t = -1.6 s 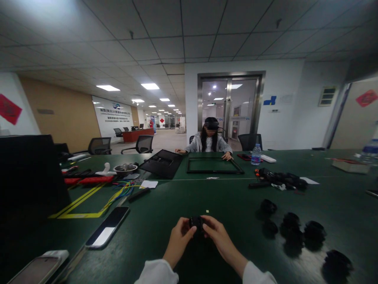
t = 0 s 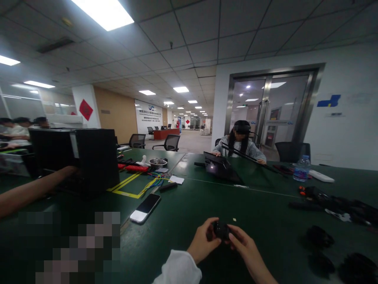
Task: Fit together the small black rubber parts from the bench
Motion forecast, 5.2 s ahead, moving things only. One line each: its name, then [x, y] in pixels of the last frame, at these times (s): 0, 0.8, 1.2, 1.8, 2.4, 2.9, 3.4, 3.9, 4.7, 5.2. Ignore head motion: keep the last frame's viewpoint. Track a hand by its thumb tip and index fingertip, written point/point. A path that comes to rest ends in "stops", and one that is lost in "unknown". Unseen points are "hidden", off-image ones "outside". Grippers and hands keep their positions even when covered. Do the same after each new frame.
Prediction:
black rubber ring part: [219, 229] [217, 234] [212, 229] [202, 229] [203, 227] [203, 226] [202, 225] [200, 230] [201, 225] [202, 232]
black rubber cap part: [224, 231] [222, 236] [217, 231] [207, 230] [208, 229] [207, 228] [208, 227] [205, 232] [207, 227] [207, 233]
left hand: [221, 241]/[219, 220] [219, 230]/[216, 226] [214, 231]/[214, 221] [200, 219]/[202, 220] [202, 222]/[202, 221] [203, 231]/[202, 216] [204, 231]/[202, 218] [201, 222]/[200, 222] [204, 231]/[203, 218] [203, 224]/[201, 227]
right hand: [231, 232]/[226, 225] [226, 239]/[222, 230] [221, 234]/[220, 225] [211, 230]/[210, 222] [211, 235]/[212, 225] [212, 233]/[212, 223] [212, 234]/[212, 224] [209, 238]/[209, 228] [211, 233]/[211, 225] [210, 237]/[211, 227]

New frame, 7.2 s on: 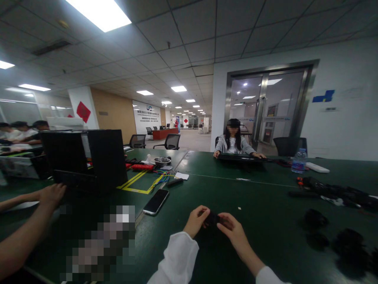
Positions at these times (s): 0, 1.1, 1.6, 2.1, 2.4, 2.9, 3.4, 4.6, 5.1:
black rubber ring part: [211, 219] [213, 216] [217, 216] [231, 217] [231, 219] [231, 217] [231, 217] hidden [205, 202]
black rubber cap part: [216, 220] [218, 218] [222, 218] [237, 218] [236, 220] [236, 219] [236, 219] [266, 215] [271, 217]
left hand: [209, 210]/[211, 212] [212, 214]/[211, 213] [216, 211]/[216, 209] [232, 218]/[229, 213] [230, 214]/[230, 219] [230, 220]/[228, 212] [233, 221]/[230, 216] unknown
right hand: [219, 224]/[219, 217] [222, 220]/[222, 214] [226, 220]/[225, 215] [243, 222]/[242, 215] [244, 222]/[242, 216] [244, 223]/[241, 216] [245, 223]/[242, 216] [271, 215]/[269, 214] [275, 217]/[274, 216]

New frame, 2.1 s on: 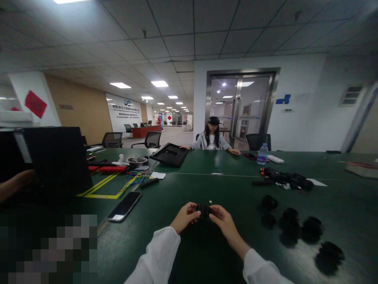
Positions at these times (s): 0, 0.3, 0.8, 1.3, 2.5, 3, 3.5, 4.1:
black rubber ring part: [201, 211] [201, 212] [202, 211] [202, 211] hidden [179, 199] [187, 200] [203, 214]
black rubber cap part: [207, 211] [206, 213] [206, 211] [206, 211] [233, 204] [236, 205] [230, 204] [210, 222]
right hand: [210, 214]/[210, 208] [211, 215]/[209, 209] [210, 216]/[210, 209] [212, 215]/[210, 209] [235, 204]/[234, 204] [239, 206]/[238, 205] [234, 202]/[230, 202] [215, 218]/[209, 214]

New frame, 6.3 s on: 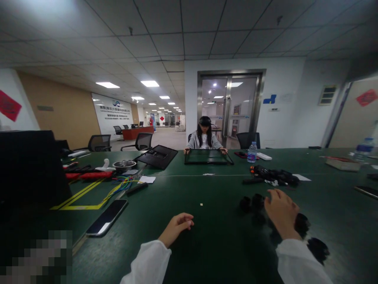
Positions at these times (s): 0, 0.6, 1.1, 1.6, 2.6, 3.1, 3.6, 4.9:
black round rubber fitting: [302, 224] [298, 219] [302, 196] [199, 219] [194, 218] stops
left hand: [191, 221]/[194, 218] [191, 222]/[193, 218] [191, 221]/[194, 219] [194, 229]/[192, 211] [192, 221]/[192, 213] [193, 225]/[192, 212] [191, 218]/[190, 213] [192, 227]/[191, 210]
right hand: [271, 198]/[270, 192] [301, 213]/[296, 213] [295, 197]/[303, 189] [199, 219]/[201, 212] [201, 219]/[199, 213] [202, 219]/[199, 213] [198, 223]/[196, 217] [201, 218]/[198, 215]

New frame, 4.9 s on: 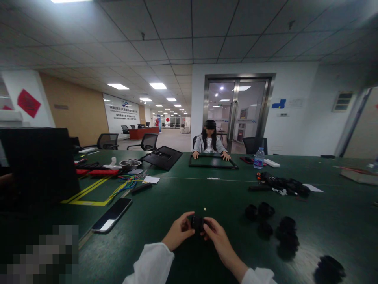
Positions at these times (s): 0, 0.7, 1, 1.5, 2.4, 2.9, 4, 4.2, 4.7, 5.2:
left hand: [195, 231]/[194, 213] [194, 222]/[194, 218] [195, 231]/[196, 218] [194, 223]/[195, 218] [196, 231]/[196, 223] [196, 225]/[195, 218] [197, 233]/[195, 226] [197, 230]/[194, 227] [195, 225]/[195, 218] [197, 231]/[196, 220]

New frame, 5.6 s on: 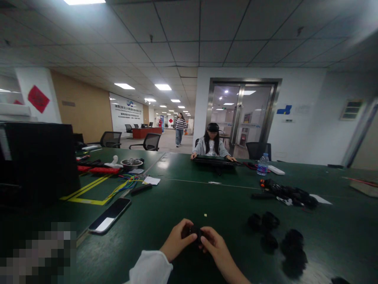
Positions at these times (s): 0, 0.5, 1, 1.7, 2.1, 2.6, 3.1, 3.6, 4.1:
left hand: [196, 234]/[194, 228] [194, 228]/[193, 231] [195, 237]/[195, 221] [197, 241]/[195, 228] [198, 241]/[195, 230] [196, 245]/[195, 226] [198, 241]/[195, 229] [196, 240]/[194, 229] [196, 238]/[195, 223]

